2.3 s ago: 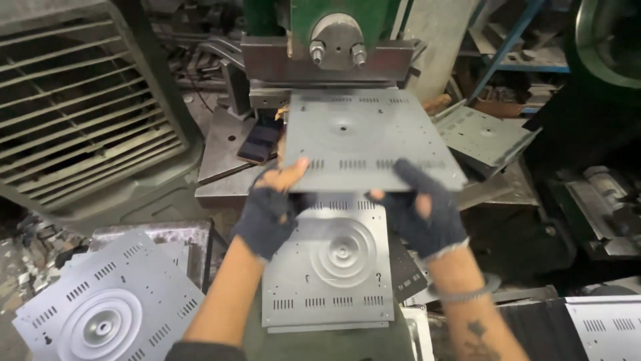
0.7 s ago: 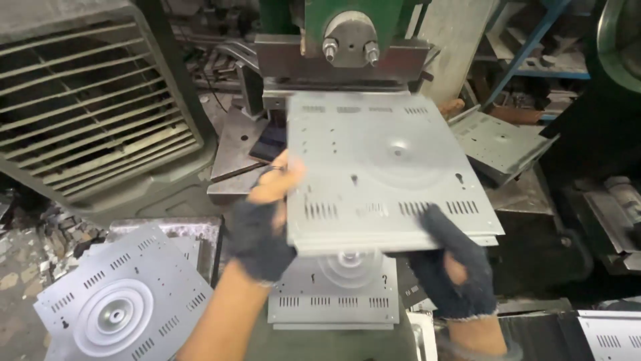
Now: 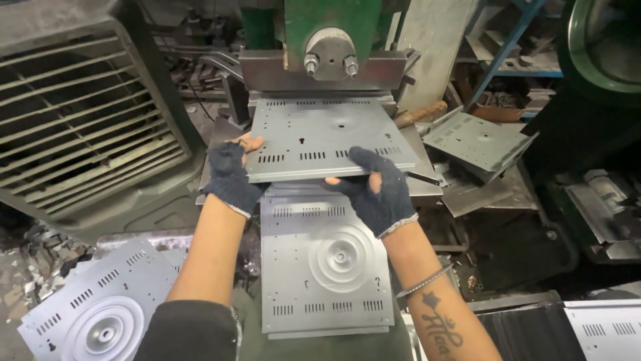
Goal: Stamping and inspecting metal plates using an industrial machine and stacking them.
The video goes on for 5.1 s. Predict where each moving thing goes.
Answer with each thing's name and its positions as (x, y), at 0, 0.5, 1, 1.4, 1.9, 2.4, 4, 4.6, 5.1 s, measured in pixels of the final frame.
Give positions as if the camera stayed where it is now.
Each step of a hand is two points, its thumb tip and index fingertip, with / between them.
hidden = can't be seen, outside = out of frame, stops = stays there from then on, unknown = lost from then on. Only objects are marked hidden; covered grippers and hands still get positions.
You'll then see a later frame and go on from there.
square vented metal plate: (329, 136) (325, 138) (325, 156) (316, 254) (318, 257) (320, 253) (317, 259) (332, 253) (332, 253)
square vented metal plate: (112, 316) (112, 316) (112, 316) (112, 316) (112, 316) (112, 316) (50, 360) (378, 137) (347, 127)
left hand: (263, 140)/(262, 133) (262, 144)/(260, 137) (266, 175)/(263, 169) (246, 270)/(242, 257) (271, 259)/(267, 277) (279, 244)/(274, 269) outside (313, 178)/(351, 169) (333, 151)/(338, 174)
right hand: (334, 184)/(351, 157) (326, 190)/(353, 161) (343, 209)/(348, 193) (345, 322)/(329, 352) (366, 252)/(359, 255) (375, 263)/(369, 240) outside/(307, 360) (390, 193)/(412, 158) (344, 178)/(367, 158)

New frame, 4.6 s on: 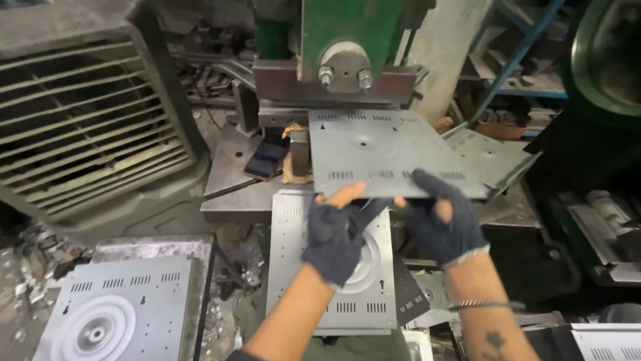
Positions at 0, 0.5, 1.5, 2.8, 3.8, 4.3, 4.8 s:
square vented metal plate: (386, 153) (352, 145) (350, 183) (360, 143) (338, 171) (333, 264) (328, 267)
left hand: (317, 190)/(355, 182) (339, 164)/(343, 187) (239, 189)/(290, 168) (288, 144)/(296, 145) (287, 202)/(281, 206) (283, 272)/(264, 258) (277, 286)/(257, 265)
right hand: (394, 207)/(417, 174) (349, 191)/(372, 172) (397, 244)/(405, 219) (374, 180)/(404, 154) (374, 232)/(367, 223) (382, 316)/(369, 331) (369, 271)/(377, 257)

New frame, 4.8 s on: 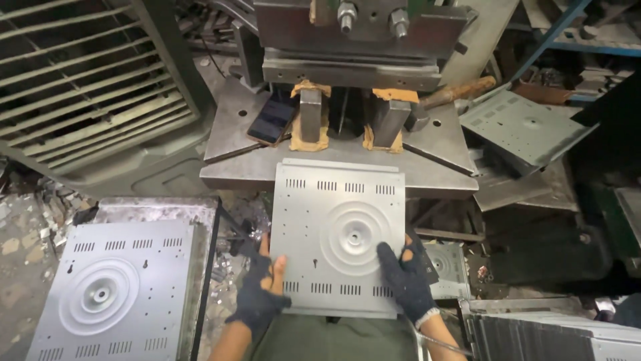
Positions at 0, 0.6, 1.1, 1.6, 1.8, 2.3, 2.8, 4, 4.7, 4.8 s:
square vented metal plate: (338, 239) (334, 245) (340, 241) (356, 268) stops
square vented metal plate: (120, 291) (79, 324) (120, 302) (117, 311) (94, 334) (39, 345) (67, 350) (332, 235) (415, 137) (417, 139)
left hand: (283, 255)/(263, 230) (175, 244)/(134, 235) (69, 330)/(41, 349) (123, 355)/outside outside (69, 340)/outside outside (281, 241)/(283, 211) (324, 155)/(328, 169) (330, 156)/(339, 160)
right hand: (382, 248)/(391, 233) (389, 250)/(395, 245) (390, 251)/(400, 239) (232, 284)/(238, 250) (205, 290)/(220, 257) (191, 304)/(197, 287) (236, 287)/(237, 256) (386, 259)/(387, 231) (362, 179)/(396, 159) (366, 188)/(402, 161)

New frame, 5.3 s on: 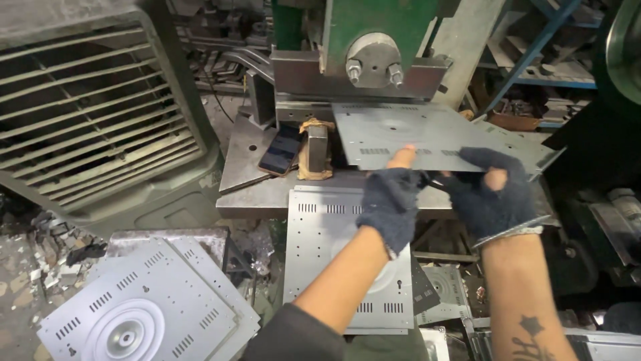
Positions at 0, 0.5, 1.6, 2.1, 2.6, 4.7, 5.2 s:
square vented metal plate: (416, 136) (361, 141) (373, 173) (382, 142) (354, 164) (334, 273) (334, 273)
square vented metal plate: (138, 321) (138, 321) (138, 321) (138, 321) (138, 321) (136, 343) (132, 340)
left hand: (402, 148)/(411, 174) (323, 160)/(316, 171) (313, 183)/(306, 177) (314, 146)/(319, 144) (301, 177)/(294, 173) outside outside
right hand: (443, 180)/(464, 160) (361, 182)/(391, 163) (423, 233)/(427, 210) (403, 187)/(430, 161) (383, 222)/(386, 212) unknown

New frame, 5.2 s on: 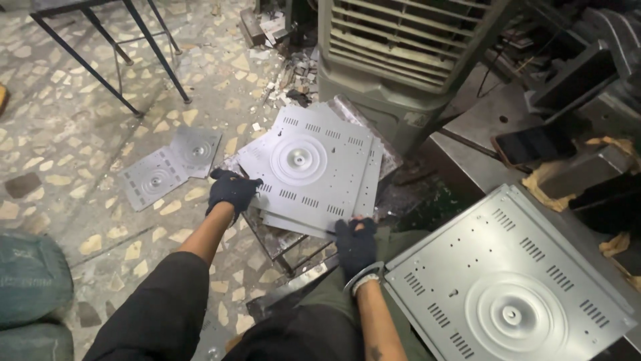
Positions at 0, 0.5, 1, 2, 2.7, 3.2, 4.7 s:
square vented metal plate: (312, 168) (329, 163) (307, 165) (298, 167) outside outside outside
left hand: (262, 181)/(235, 184) (269, 166)/(269, 165) (239, 184)/(230, 206) (252, 170)/(241, 174) (570, 250)/(599, 239) outside outside
right hand: (344, 213)/(357, 213) (388, 220)/(383, 210) (439, 256)/(427, 234) (443, 334)/(430, 316) outside outside outside

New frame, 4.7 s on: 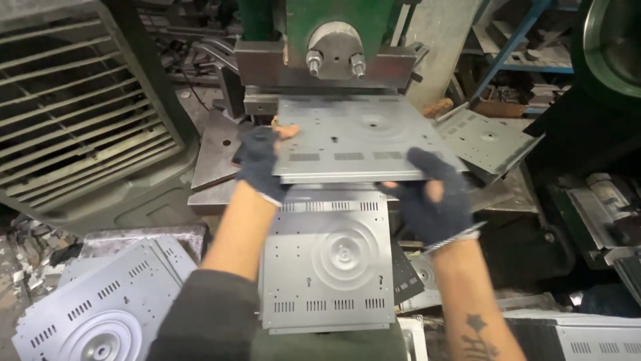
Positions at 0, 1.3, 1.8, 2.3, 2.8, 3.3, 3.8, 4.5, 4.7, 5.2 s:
square vented metal plate: (363, 135) (311, 252) (313, 256) (317, 255) (309, 259) (305, 264) (303, 262) (306, 277) stops
square vented metal plate: (112, 326) (112, 326) (112, 326) (112, 326) (112, 326) outside (76, 349) outside outside (323, 179)
left hand: (292, 138)/(299, 134) (263, 256)/(252, 269) (266, 255)/(266, 286) (272, 255)/(272, 277) (264, 275)/(250, 274) outside outside outside outside (280, 247)/(270, 223)
right hand: (381, 189)/(409, 157) (353, 273)/(352, 275) (363, 275)/(358, 278) (374, 277)/(365, 269) (355, 282)/(359, 272) (369, 295)/(355, 271) (371, 293)/(356, 271) (378, 276)/(378, 278) (389, 281)/(389, 270) (378, 246)/(363, 229)

